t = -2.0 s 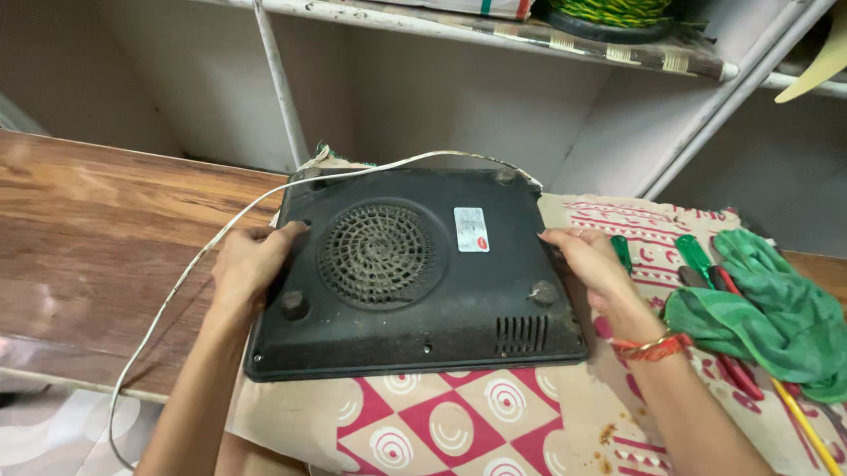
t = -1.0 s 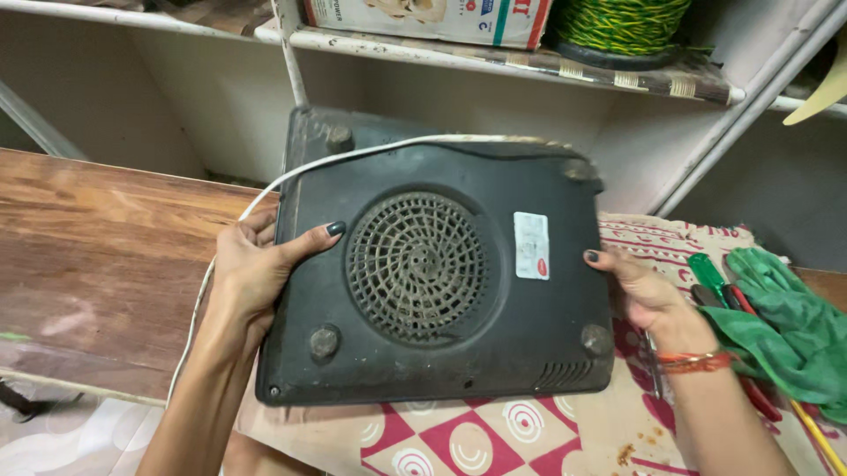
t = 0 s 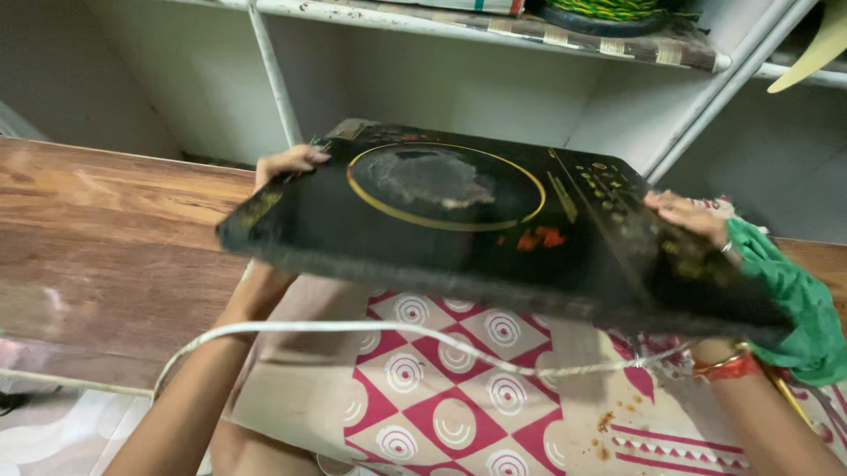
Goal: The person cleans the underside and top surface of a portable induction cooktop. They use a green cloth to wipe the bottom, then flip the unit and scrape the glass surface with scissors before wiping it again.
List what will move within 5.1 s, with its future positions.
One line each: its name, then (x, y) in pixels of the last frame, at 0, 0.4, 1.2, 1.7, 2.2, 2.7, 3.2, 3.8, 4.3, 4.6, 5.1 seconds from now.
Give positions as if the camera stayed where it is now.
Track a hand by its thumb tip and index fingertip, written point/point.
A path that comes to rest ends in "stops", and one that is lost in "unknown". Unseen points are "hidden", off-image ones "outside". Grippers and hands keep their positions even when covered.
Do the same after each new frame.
black induction cooktop: (483, 225) (471, 244) (484, 155) (464, 166) (461, 158) (470, 150) (498, 145) (487, 127) (465, 128) (465, 135) (434, 182)
left hand: (334, 206)/(304, 172) (339, 228)/(314, 205) (363, 181)/(297, 101) (340, 162)/(283, 101) (353, 148)/(301, 105) (375, 123)/(318, 82) (427, 73)/(328, 2) (431, 49)/outside (390, 66)/(301, 30) (388, 77)/(298, 36) (346, 134)/(291, 117)
right hand: (653, 253)/(658, 218) (624, 260)/(630, 237) (619, 252)/(640, 214) (620, 249)/(638, 180) (558, 328)/(578, 290) (479, 358)/(493, 304) (438, 294)/(466, 269) (439, 278)/(461, 264) (457, 308)/(451, 287) (469, 312)/(470, 315) (525, 347)/(513, 328)

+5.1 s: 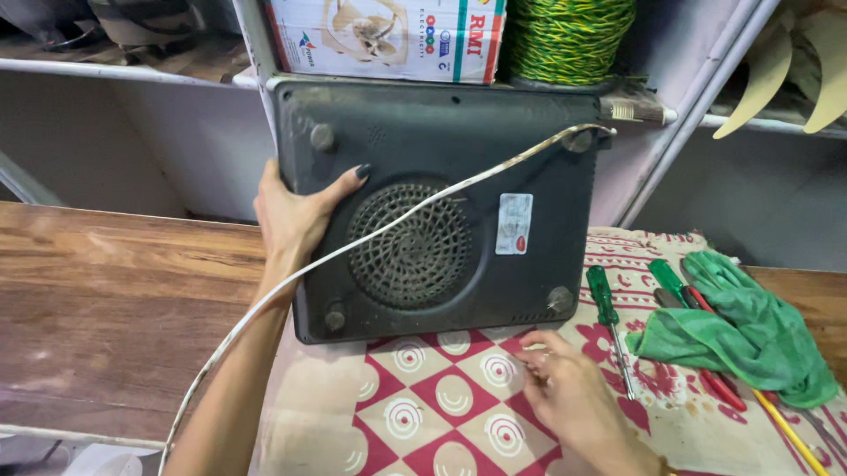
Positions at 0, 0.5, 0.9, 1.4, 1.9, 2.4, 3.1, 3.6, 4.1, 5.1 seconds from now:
left hand: (359, 172)/(307, 157) (356, 181)/(311, 179) (352, 182)/(309, 180) (351, 180)/(308, 182) (352, 181)/(308, 182) (352, 183)/(310, 182) (349, 182)/(308, 180) stops
right hand: (531, 373)/(519, 354) (587, 329)/(582, 308) (554, 329)/(548, 311) (546, 321)/(540, 307) (543, 314)/(554, 316) (541, 317)/(557, 314) (543, 327)/(546, 323) (528, 340)/(523, 329) (538, 322)/(530, 306) (523, 319)/(522, 312)

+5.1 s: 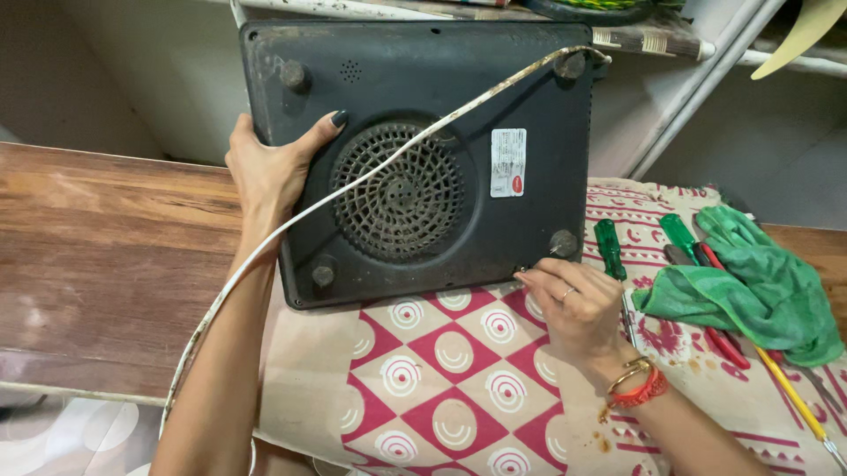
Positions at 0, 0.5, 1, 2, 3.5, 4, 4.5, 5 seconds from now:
black induction cooktop: (426, 164) (431, 165) (430, 163) (426, 163) (450, 157) (492, 130) (482, 254) (473, 303)
left hand: (336, 120)/(287, 121) (340, 123)/(288, 121) (338, 123)/(286, 122) (335, 125)/(284, 122) (356, 126)/(297, 111) (387, 157)/(290, 74) (333, 279)/(291, 226) (318, 348)/(294, 235)
right hand: (528, 280)/(528, 273) (539, 295)/(534, 281) (531, 297)/(523, 285) (523, 291)/(555, 295) (637, 137)/(597, 131) (684, 168)/(654, 145) (652, 241)/(628, 245) (647, 307)/(636, 309)

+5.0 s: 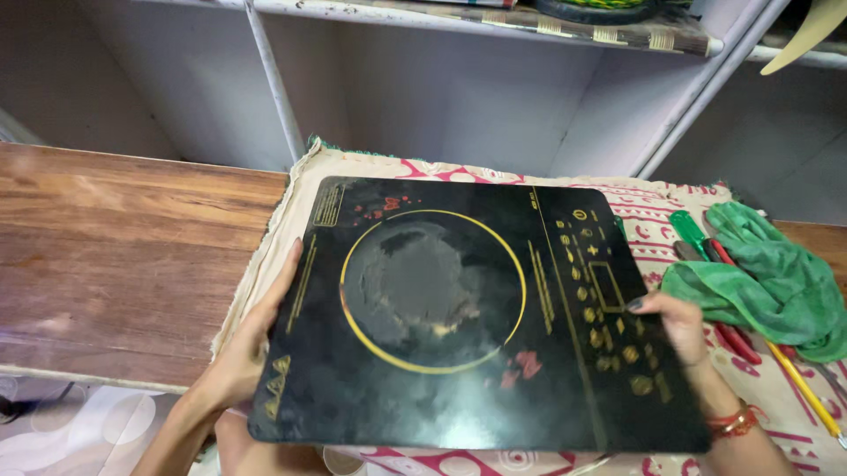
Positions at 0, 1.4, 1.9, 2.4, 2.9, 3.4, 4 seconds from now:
black induction cooktop: (470, 304) (472, 282) stops
green cloth: (761, 283) hidden (473, 203) (467, 186) (467, 195) (472, 248) (565, 270)
left hand: (321, 352)/(295, 246) (360, 172)/(368, 164) (353, 170)/(363, 163) (346, 166)/(364, 158) stops

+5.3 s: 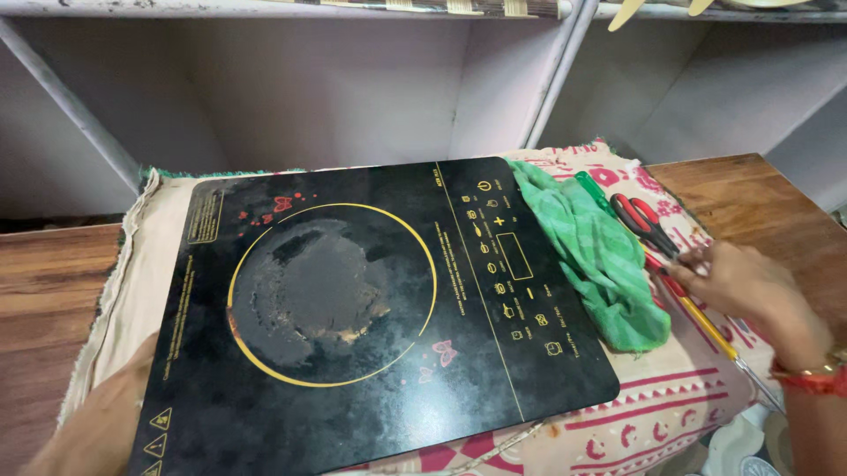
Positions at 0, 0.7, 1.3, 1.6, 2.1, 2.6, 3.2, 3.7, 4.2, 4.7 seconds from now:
red and black scissors: (668, 247) (718, 183) (379, 206) (377, 176) (366, 231) (333, 175) (327, 127) (365, 166) (409, 187) (416, 196)
left hand: (273, 349)/(285, 317) (273, 349)/(292, 300) (375, 225)/(392, 201) (374, 205)/(386, 203) (379, 276)/(347, 285) (351, 210)/(350, 228) (344, 180)/(362, 190) (356, 224)/(390, 214) (282, 183)/(260, 153) (292, 196)/(257, 159)
right hand: (675, 276)/(696, 270) (733, 240)/(738, 234) (464, 144)/(458, 122) (419, 148)/(397, 149) (403, 203)/(392, 211) (405, 257)/(387, 255) (464, 125)/(439, 92) (412, 174)/(384, 176) (424, 183)/(411, 194) (428, 188)/(419, 199)

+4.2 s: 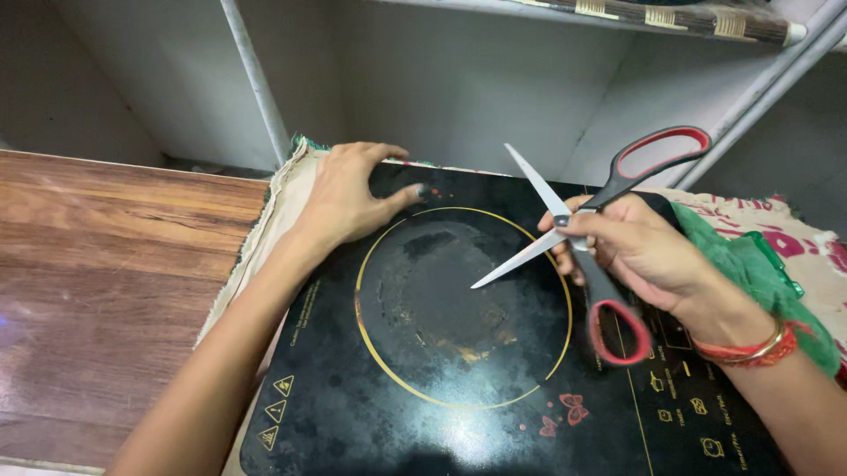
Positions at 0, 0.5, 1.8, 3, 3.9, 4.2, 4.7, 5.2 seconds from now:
red and black scissors: (566, 225) (572, 236) (579, 227) (576, 231) (576, 247) (575, 246) (575, 248) (576, 241)
right hand: (571, 219)/(549, 228) (573, 226)/(557, 235) (580, 216)/(564, 226) (570, 232)/(559, 247) stops

